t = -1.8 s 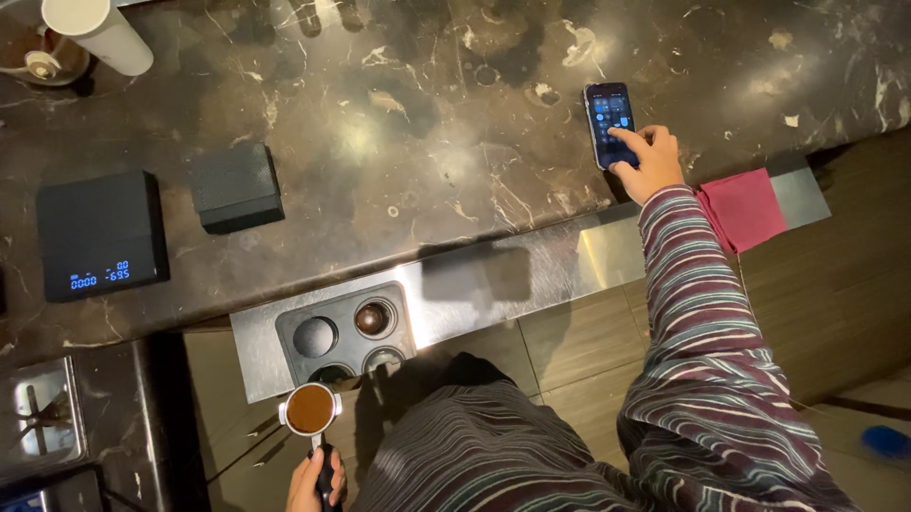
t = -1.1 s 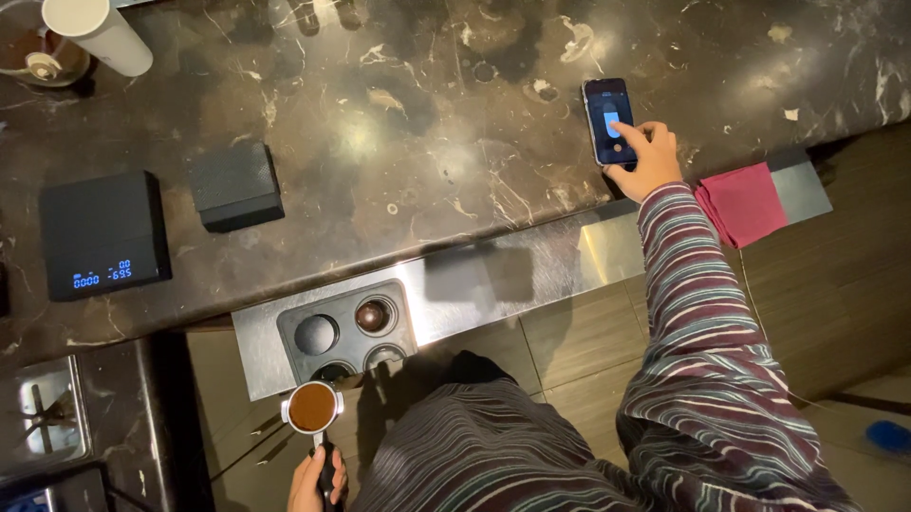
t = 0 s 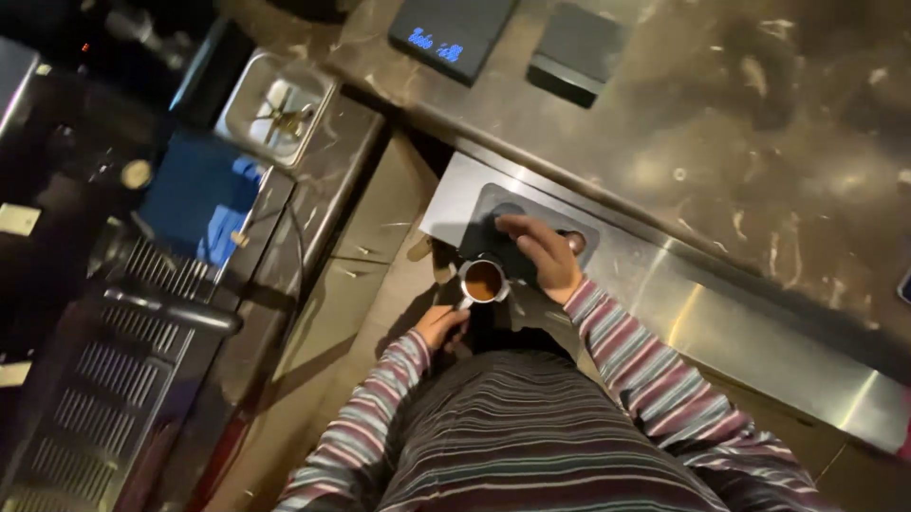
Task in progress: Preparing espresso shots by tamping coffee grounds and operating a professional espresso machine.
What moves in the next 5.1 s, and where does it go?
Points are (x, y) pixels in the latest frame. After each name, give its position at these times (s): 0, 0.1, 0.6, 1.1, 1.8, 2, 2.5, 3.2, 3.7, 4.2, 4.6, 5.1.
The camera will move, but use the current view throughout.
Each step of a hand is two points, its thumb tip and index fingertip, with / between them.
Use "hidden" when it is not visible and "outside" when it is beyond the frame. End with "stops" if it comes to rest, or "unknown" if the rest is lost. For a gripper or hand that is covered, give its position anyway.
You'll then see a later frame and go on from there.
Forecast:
round black coffee distributor: (507, 218) (507, 218) (492, 214) (496, 230) (480, 269) stops
left hand: (468, 312)/(462, 330) (475, 314)/(469, 332) (474, 303)/(469, 321) (478, 300)/(474, 318) (475, 298)/(471, 316) stops
right hand: (520, 236)/(503, 220) (510, 231)/(492, 221) (508, 237)/(479, 209) (507, 251)/(483, 218) (496, 292)/(462, 261) (501, 291)/(466, 263) (510, 300)/(469, 261) (483, 288)/(477, 254) (486, 301)/(473, 257) (496, 291)/(477, 247) (499, 275)/(469, 253) (485, 290)/(484, 253)

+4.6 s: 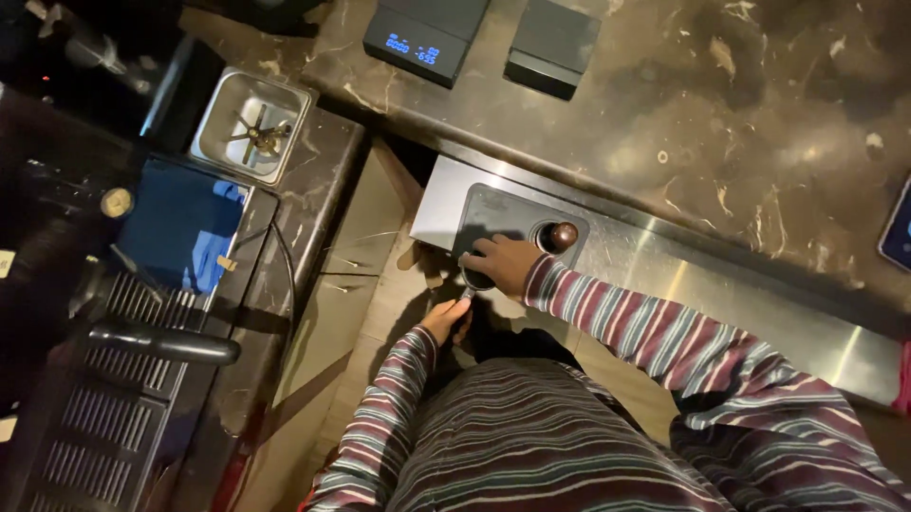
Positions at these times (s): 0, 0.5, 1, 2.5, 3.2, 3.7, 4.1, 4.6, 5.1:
portafilter with black handle: (468, 292) (467, 293) (477, 284) (470, 293) (473, 293) (475, 297) (470, 286) (475, 286) (430, 358)
round black coffee distributor: (478, 270) (477, 268) (489, 218) (497, 219) stops
tamper with wooden handle: (557, 236) (557, 236) hidden (476, 266) (471, 265) (471, 268) (492, 260) (547, 235) (555, 239)
right hand: (494, 276)/(463, 257) (482, 293)/(477, 256) (506, 247)/(484, 215) (490, 277)/(495, 274) (492, 287)/(495, 278) (485, 286)/(490, 280) (508, 274)/(518, 268) (562, 249)/(570, 238) (447, 287)/(438, 251)

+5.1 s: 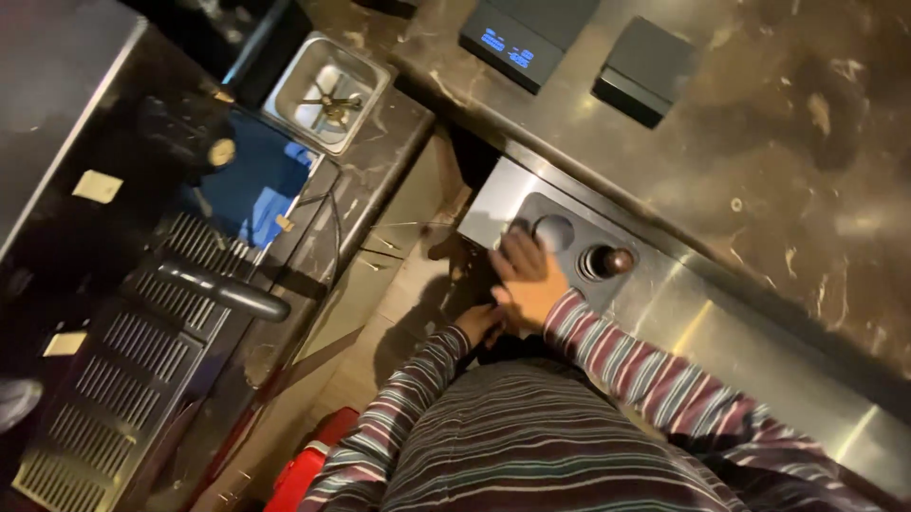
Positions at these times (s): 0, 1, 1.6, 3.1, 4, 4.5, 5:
portafilter with black handle: (458, 353) outside outside outside outside stops
left hand: (504, 312)/(505, 323) outside outside outside outside outside outside
right hand: (498, 290)/(495, 253) outside outside outside outside (166, 501)/(116, 510) (274, 170)/(294, 173)

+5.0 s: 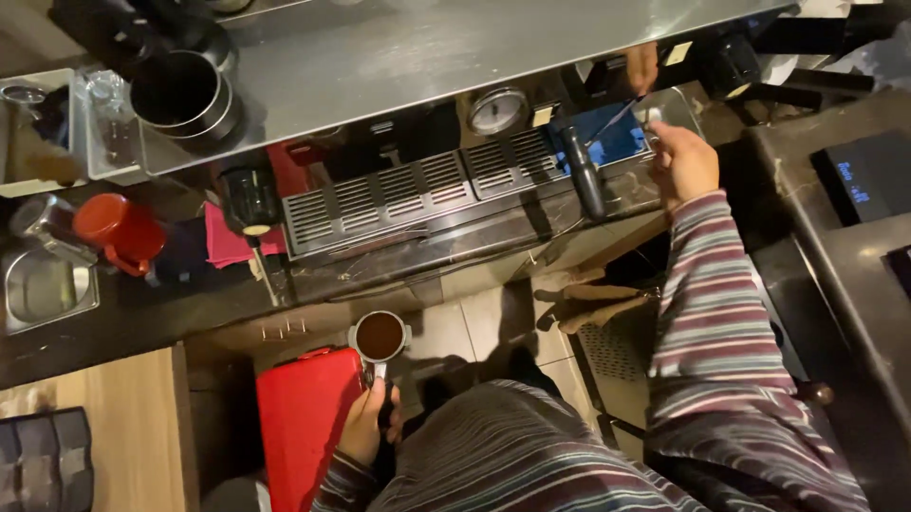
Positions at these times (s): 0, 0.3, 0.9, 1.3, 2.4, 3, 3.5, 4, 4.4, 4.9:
portafilter with black handle: (380, 358) (407, 348) (439, 317) (419, 331) (380, 323) (419, 218) (357, 201) (362, 204) (382, 197) (364, 200)
blue cloth: (604, 139) (604, 139) (604, 139) (613, 134) (574, 146) stops
steel steam wand with black grip: (265, 273) (265, 273) (265, 273) (265, 273) (265, 273) (265, 273) (265, 273) (265, 273) (240, 228) (212, 237)
steel steam wand with black grip: (621, 117) (646, 86) (683, 110) (708, 126) stops
left hand: (380, 379)/(399, 401) (407, 367)/(426, 390) (442, 338)/(460, 360) (422, 349)/(443, 367) (383, 346)/(395, 369) (425, 255)/(415, 253) (377, 294)/(377, 296) (288, 269)/(271, 281) (251, 234)/(231, 223) (280, 289)/(271, 299)
right hand: (653, 126)/(664, 137) (642, 96)/(652, 99) (681, 128)/(691, 139) (576, 165)/(582, 161) (549, 160)/(549, 144) (415, 298)/(411, 276) (326, 218)/(341, 205) (334, 218)/(351, 202) (344, 228)/(357, 208) (339, 214)/(352, 202)

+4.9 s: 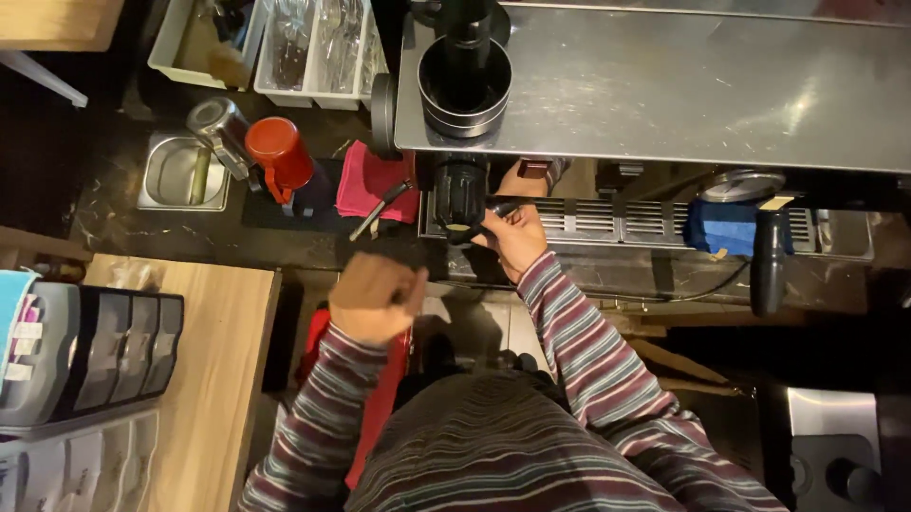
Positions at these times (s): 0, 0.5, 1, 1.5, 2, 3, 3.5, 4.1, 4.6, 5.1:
portafilter with black handle: (507, 208) (554, 236) (563, 224) (587, 221) (574, 254) hidden hidden hidden (598, 240) (598, 240)
small black scale: hidden hidden hidden hidden outside outside outside outside outside (659, 350)
left hand: (421, 279)/(410, 286) (464, 283)/(452, 270) (534, 221)/(532, 261) (552, 233)/(565, 239) (564, 239)/(576, 238) unknown
right hand: (479, 213)/(493, 205) (519, 258)/(524, 235) (517, 278)/(549, 296) (563, 285)/(589, 290) (682, 345)/(655, 324) outside outside outside outside (673, 418)/(742, 327)

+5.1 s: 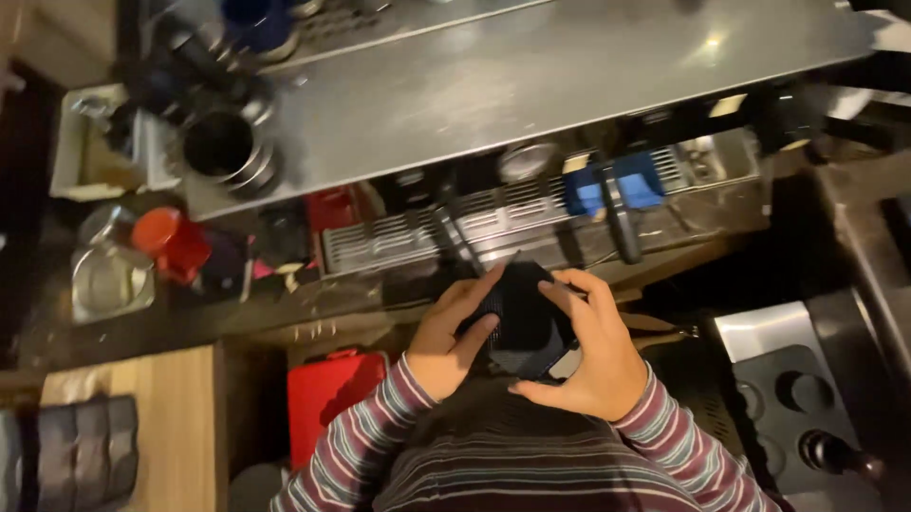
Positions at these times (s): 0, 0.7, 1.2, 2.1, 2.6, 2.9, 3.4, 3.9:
small black scale: (521, 321) (409, 373) (491, 339) (431, 218) stops
left hand: (494, 317)/(499, 264) (373, 364)/(383, 331) (364, 328)/(404, 310) (413, 237)/(419, 245) (419, 242)/(409, 230) (426, 244)/(418, 232) stops
right hand: (514, 382)/(543, 283) (436, 377)/(432, 336) (521, 348)/(521, 300) (463, 201)/(475, 201) (455, 203)/(459, 188) (456, 199)/(475, 195) (472, 204)/(491, 206) (471, 205)/(479, 205)

